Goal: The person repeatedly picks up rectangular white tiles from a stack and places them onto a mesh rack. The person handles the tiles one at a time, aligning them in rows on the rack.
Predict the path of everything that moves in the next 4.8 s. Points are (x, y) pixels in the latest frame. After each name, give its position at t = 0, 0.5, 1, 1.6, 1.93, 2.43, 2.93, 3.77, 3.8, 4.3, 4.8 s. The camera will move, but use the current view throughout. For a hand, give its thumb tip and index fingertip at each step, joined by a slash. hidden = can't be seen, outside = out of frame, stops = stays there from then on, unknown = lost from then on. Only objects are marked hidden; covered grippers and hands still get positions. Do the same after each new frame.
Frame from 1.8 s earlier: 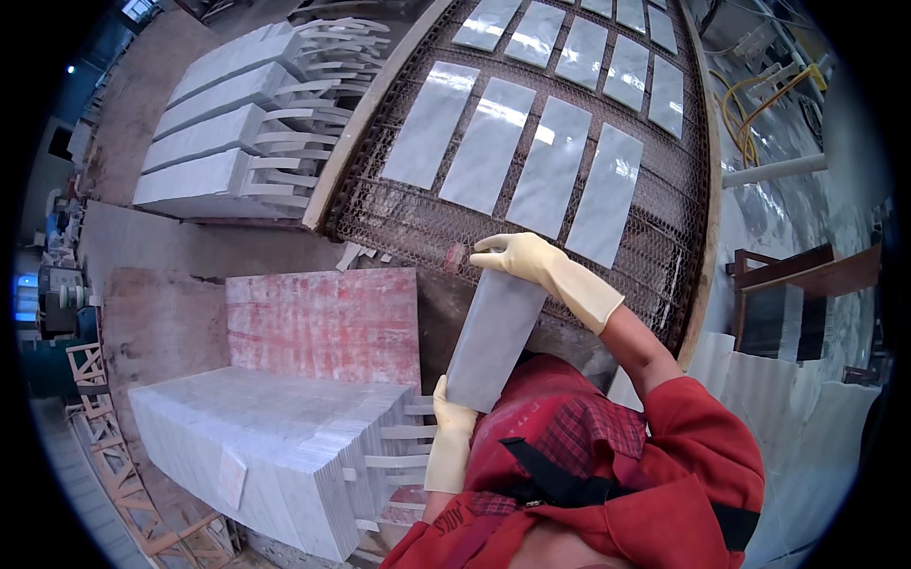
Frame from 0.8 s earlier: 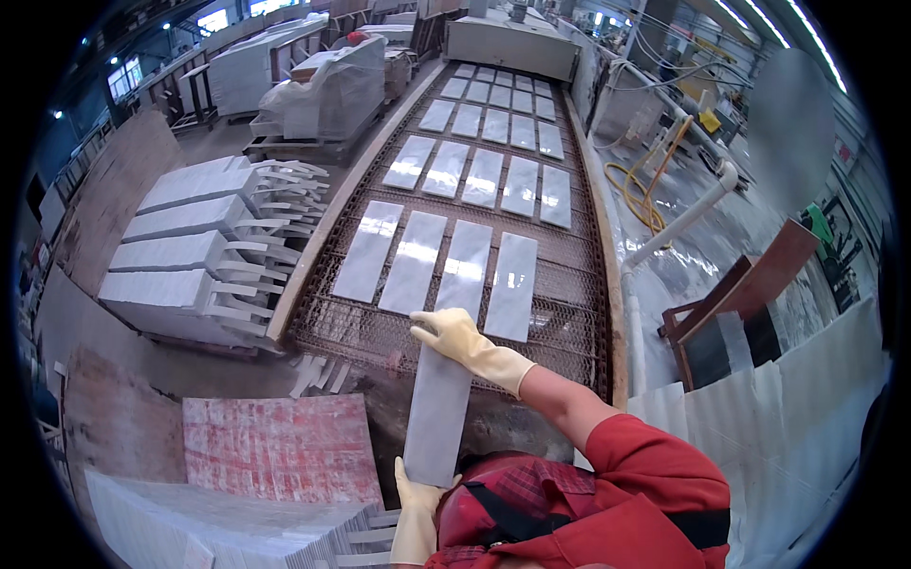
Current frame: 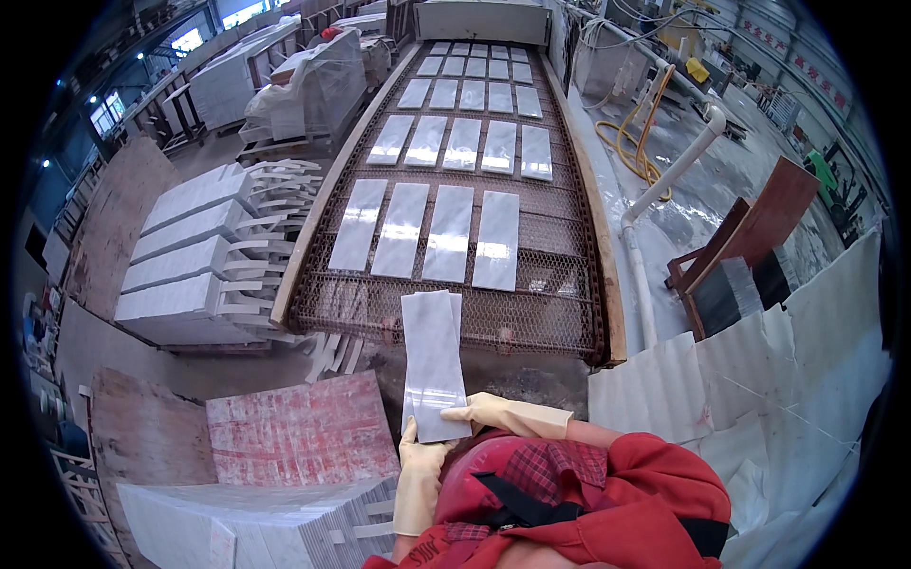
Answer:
white marble tile: (436, 367) (433, 364) (432, 358) (427, 349) (486, 300) (540, 228) stops
white marble tile: hidden (413, 398) (419, 395) (417, 389) (430, 351) (429, 352) (429, 350) (437, 350) (437, 351) (470, 338) (471, 326)
white marble tile: hidden hidden hidden hidden hidden hidden hidden (401, 383) (401, 383) (422, 365) (429, 366)
left hand: (414, 417)/(427, 409) (426, 422)/(438, 412) (422, 418)/(433, 411) (421, 419)/(419, 411) (401, 406)/(419, 399) (389, 406)/(411, 401) (387, 402)/(411, 398) (403, 405)/(418, 398) (404, 405)/(419, 399) (413, 407)/(416, 400) (391, 394)/(413, 390)
right hand: (443, 415)/(445, 419) (455, 404)/(454, 408) (468, 386)/(471, 396) (464, 368)/(468, 383) (504, 327)/(504, 341) (544, 248)/(547, 265) (547, 251)/(550, 267) (476, 354)/(477, 365) (469, 359)/(470, 370) (486, 358)/(485, 368) (491, 342)/(493, 353)

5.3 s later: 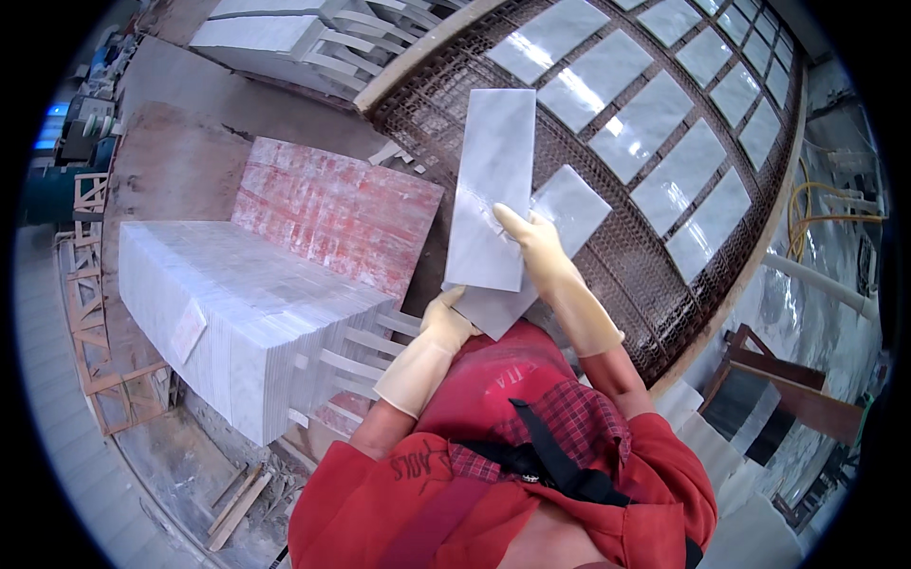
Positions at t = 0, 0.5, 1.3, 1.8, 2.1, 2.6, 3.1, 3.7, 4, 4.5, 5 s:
white marble tile: (492, 188) (430, 152) (435, 146) (448, 130) stops
white marble tile: (548, 235) (543, 240) (537, 237) (538, 255) (542, 254) (626, 318) (625, 331) (636, 314) stops
white marble tile: hidden hidden hidden hidden hidden hidden hidden hidden (483, 247) (496, 237) (506, 214)
white marble tile: hidden hidden hidden (501, 253) (490, 251) (525, 227) (526, 225) (536, 226) (540, 229) (551, 234) (600, 248)
left hand: (456, 287)/(471, 282) (474, 287)/(478, 275) (480, 278)/(486, 272) (490, 286)/(491, 275) (480, 279)/(487, 276) (468, 274)/(469, 261) (461, 262)/(472, 254) (455, 242)/(494, 245) (484, 270)/(494, 259) (488, 251)/(506, 252) (452, 242)/(474, 233)
right hand: (498, 210)/(489, 217) (417, 172)/(410, 171) (426, 184)/(422, 186) (570, 291)/(570, 284) (529, 291)/(515, 291) (621, 342)/(595, 348) (603, 354)/(579, 354) (618, 364)/(610, 363) (602, 326)/(593, 315) (542, 265)/(531, 264) (599, 285)/(585, 275)

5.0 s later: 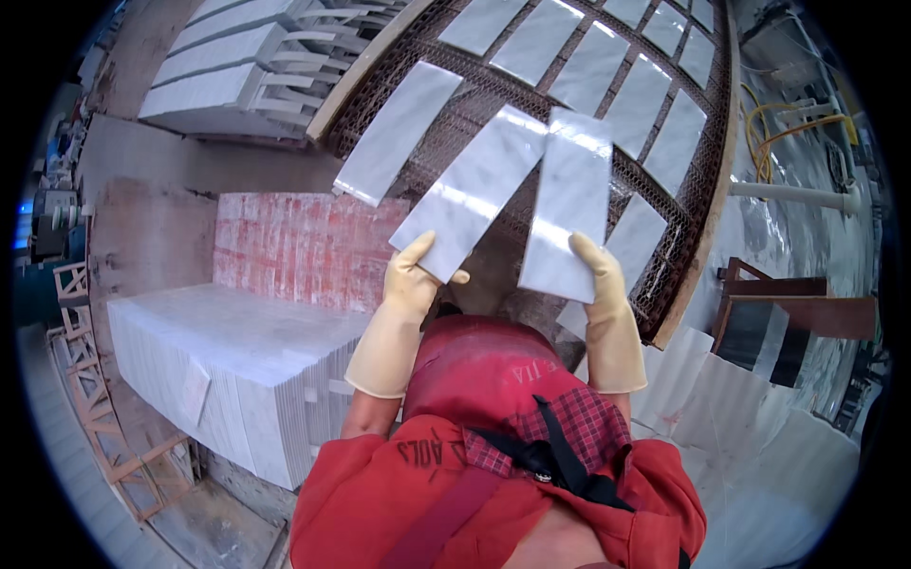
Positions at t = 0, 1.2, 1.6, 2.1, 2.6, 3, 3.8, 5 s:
white marble tile: (471, 192) (465, 152) (465, 152) (465, 152) (465, 152) (465, 152) (465, 152) (477, 135)
white marble tile: (569, 203) (517, 236) (508, 233) (509, 228) (524, 232) (548, 237) (580, 214) (591, 196)
white marble tile: hidden hidden hidden hidden (474, 253) (492, 252) (523, 178) (537, 164)
left hand: (428, 233)/(446, 221) (434, 249)/(467, 258) (438, 272)/(486, 271) (451, 272)/(480, 261) (479, 272)/(508, 272) (481, 270)/(493, 271) (490, 219)/(502, 211) (468, 192)/(460, 153)
right hand: (578, 237)/(563, 234) (520, 266)/(504, 264) (507, 267)/(506, 275) (497, 269)/(496, 274) (531, 263)/(519, 268) (567, 266)/(546, 264) (577, 244)/(567, 244) (626, 264)/(617, 246)

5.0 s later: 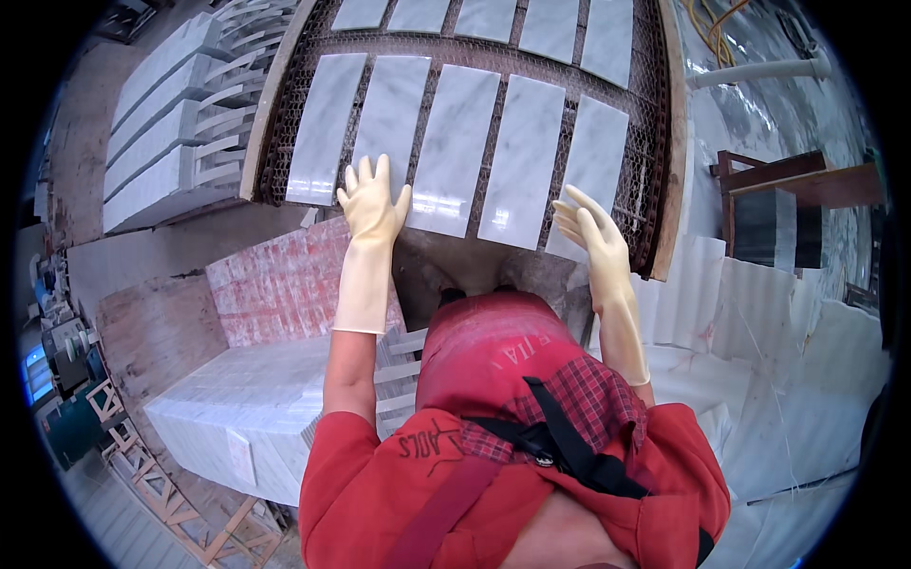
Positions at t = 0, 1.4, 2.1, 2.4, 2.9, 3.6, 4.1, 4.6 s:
left hand: (403, 189)/(380, 156) (466, 188)/(449, 150) (536, 207)/(532, 168) (534, 202)/(532, 164) (539, 209)/(534, 167) (537, 265)/(512, 228) (366, 355)/(397, 323) (322, 480)/(343, 466)
right hand: (583, 208)/(570, 190) (576, 210)/(561, 194) (634, 217)/(618, 200) (620, 176)/(611, 156) (564, 90)/(577, 71) (557, 112)/(561, 92) (413, 358)/(381, 349) (397, 453)/(380, 442)

